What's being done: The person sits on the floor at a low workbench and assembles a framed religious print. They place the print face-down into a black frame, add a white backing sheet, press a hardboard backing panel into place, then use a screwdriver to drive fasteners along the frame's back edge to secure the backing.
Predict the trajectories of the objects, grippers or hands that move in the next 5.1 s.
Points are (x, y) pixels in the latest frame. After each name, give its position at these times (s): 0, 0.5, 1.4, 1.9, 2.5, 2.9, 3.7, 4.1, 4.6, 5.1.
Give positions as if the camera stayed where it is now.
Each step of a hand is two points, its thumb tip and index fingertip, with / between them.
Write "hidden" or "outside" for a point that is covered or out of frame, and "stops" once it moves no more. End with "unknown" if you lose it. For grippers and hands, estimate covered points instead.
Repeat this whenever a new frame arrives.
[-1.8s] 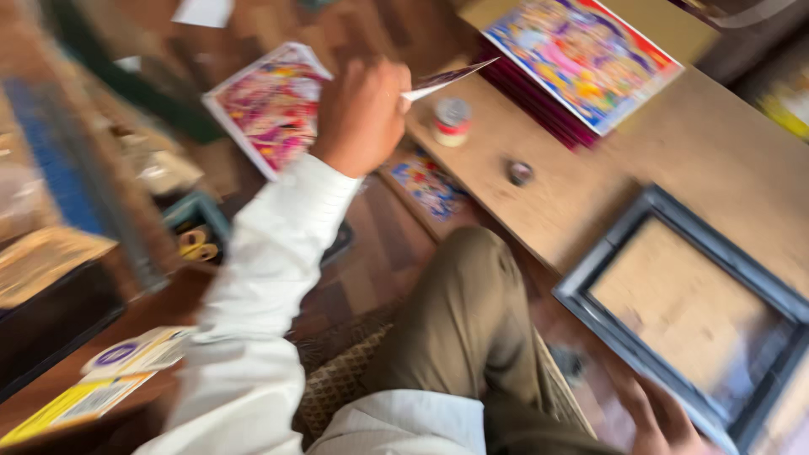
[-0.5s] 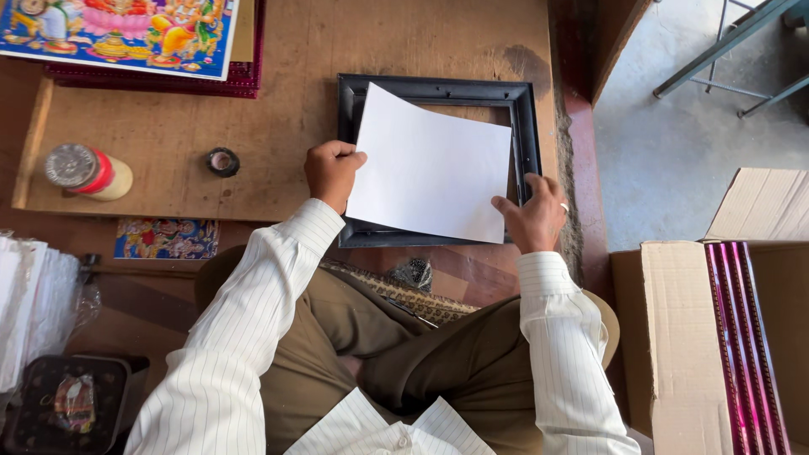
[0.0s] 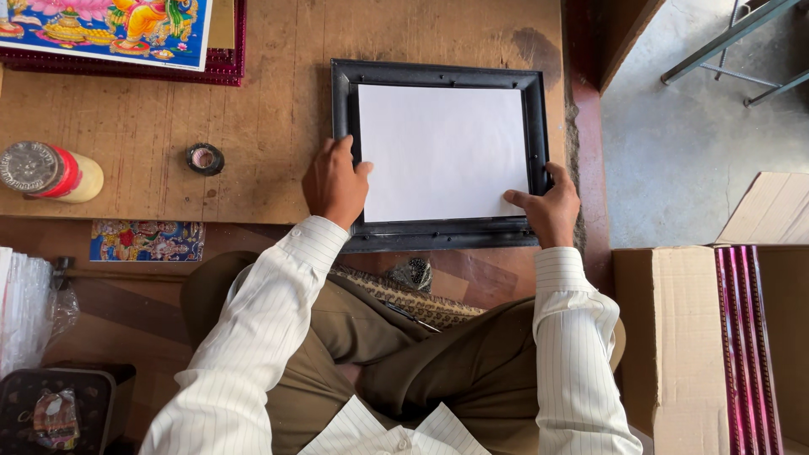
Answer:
picture frame with black back and magenta-gold front: (440, 155) (440, 155) (426, 153) stops
dark blue deity print with white back: (441, 153) (446, 154) (431, 151) (426, 150) (423, 151) (424, 152) (428, 150) (425, 150) stops
left hand: (368, 164)/(350, 143) (367, 166)/(329, 125) (347, 157)/(312, 112) (345, 156)/(316, 113) (343, 156)/(316, 114) (343, 156)/(313, 115) (347, 152)/(312, 111) (340, 154)/(314, 114) stops
right hand: (507, 196)/(545, 169) (512, 196)/(549, 168) (502, 192)/(530, 171) stops

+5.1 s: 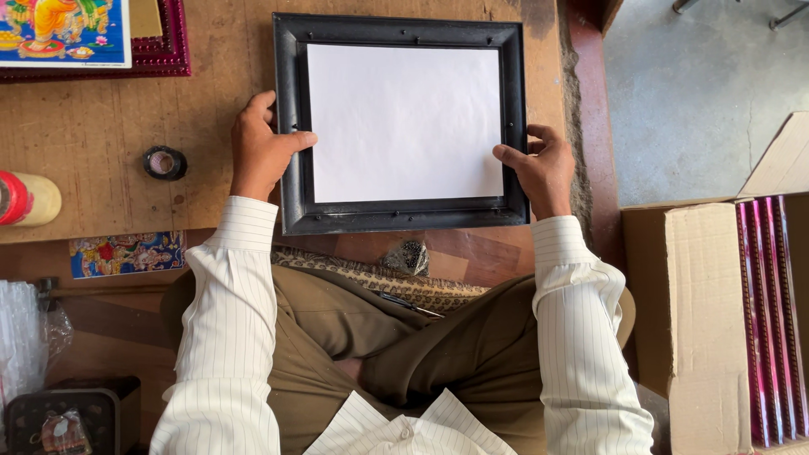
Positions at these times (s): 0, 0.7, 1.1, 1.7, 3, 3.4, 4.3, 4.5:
dark blue deity print with white back: (406, 124) (404, 109) (404, 102) (402, 103) (405, 111) (383, 108) stops
blue and red print of three deities: (61, 29) (61, 29) (61, 29) (61, 29) (61, 29) (61, 29) outside outside
tan hardboard backing panel: (145, 18) (145, 18) (145, 18) (145, 18) (145, 18) (145, 18) outside outside
left hand: (311, 137)/(275, 94) (312, 140)/(278, 94) (315, 137)/(279, 91) (316, 136)/(279, 92) (312, 131)/(273, 94) (171, 72)/(119, 62) outside outside
right hand: (499, 154)/(527, 130) (498, 159)/(526, 133) (498, 159)/(531, 133) (498, 156)/(529, 132) (507, 155)/(532, 133) (525, 125)/(547, 110) outside outside

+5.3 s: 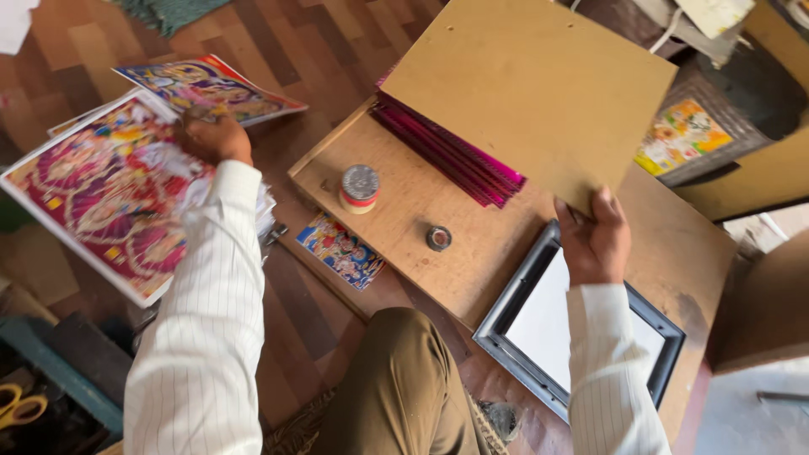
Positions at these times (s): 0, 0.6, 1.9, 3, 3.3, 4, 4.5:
picture frame with black back and magenta-gold front: (575, 329) (575, 329) hidden hidden hidden (660, 445) outside
dark blue deity print with white back: (556, 322) hidden hidden hidden hidden (630, 406) outside
blue and red print of three deities: (212, 92) (376, 206) stops
tan hardboard backing panel: (531, 95) (659, 361) (612, 350) (587, 338) (589, 340) hidden hidden
left hand: (203, 101)/(186, 92) (536, 277)/(527, 258) (508, 288)/(505, 269) (500, 290)/(500, 270) (509, 291)/(498, 269) (555, 308)/(548, 294) (527, 412)/(552, 408)
right hand: (607, 191)/(598, 179) outside outside/(672, 438) (628, 435)/(652, 432) (642, 401)/(656, 403) outside outside

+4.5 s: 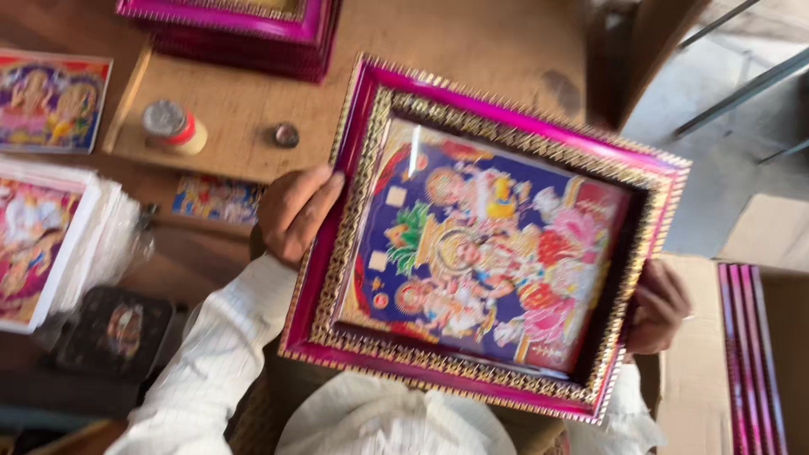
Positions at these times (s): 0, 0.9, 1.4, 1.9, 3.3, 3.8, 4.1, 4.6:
picture frame with black back and magenta-gold front: (487, 243) (494, 241) (499, 246) (467, 259) hidden hidden hidden hidden
dark blue deity print with white back: (487, 250) (488, 259) (494, 255) (468, 263) hidden hidden hidden hidden
left hand: (336, 199)/(337, 179) (317, 204)/(311, 188) (329, 203)/(329, 183) (321, 209)/(316, 187) (371, 134)/(358, 125) (361, 142)/(359, 132) (368, 138)/(361, 123) (362, 126)/(360, 125)
right hand: (616, 284)/(632, 282) (631, 312)/(668, 304) (635, 295)/(665, 290) (614, 291)/(637, 293) (537, 170)/(550, 163) (538, 237)/(551, 222) (524, 247)/(540, 225) (516, 243)/(532, 216)

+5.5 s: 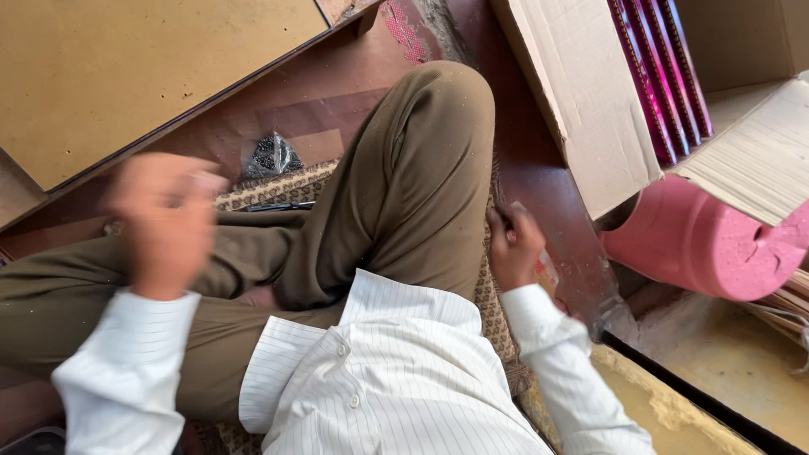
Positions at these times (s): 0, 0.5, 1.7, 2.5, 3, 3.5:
tan hardboard backing panel: (139, 57) (139, 57) (139, 57) (139, 57) outside outside
black-handled screwdriver: (281, 206) (281, 206) outside outside outside outside
left hand: (196, 186)/(197, 183) (276, 197)/(281, 190) outside outside outside outside
right hand: (502, 211)/(506, 203) (422, 137)/(430, 121) outside outside outside outside

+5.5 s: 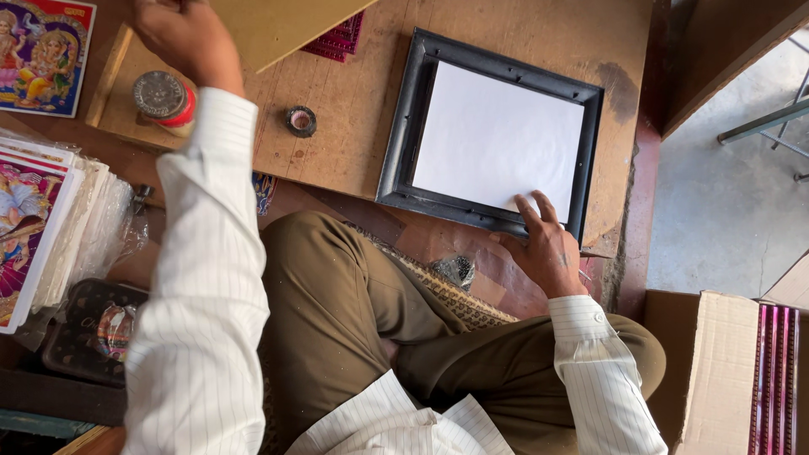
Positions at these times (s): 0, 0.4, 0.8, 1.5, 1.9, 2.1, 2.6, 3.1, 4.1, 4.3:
left hand: outside (418, 121)/(379, 88) (427, 138)/(392, 100) (416, 139)/(390, 103) stops
right hand: (491, 237)/(522, 197) (557, 195)/(586, 175) (564, 183)/(582, 177) (559, 186)/(581, 182) stops

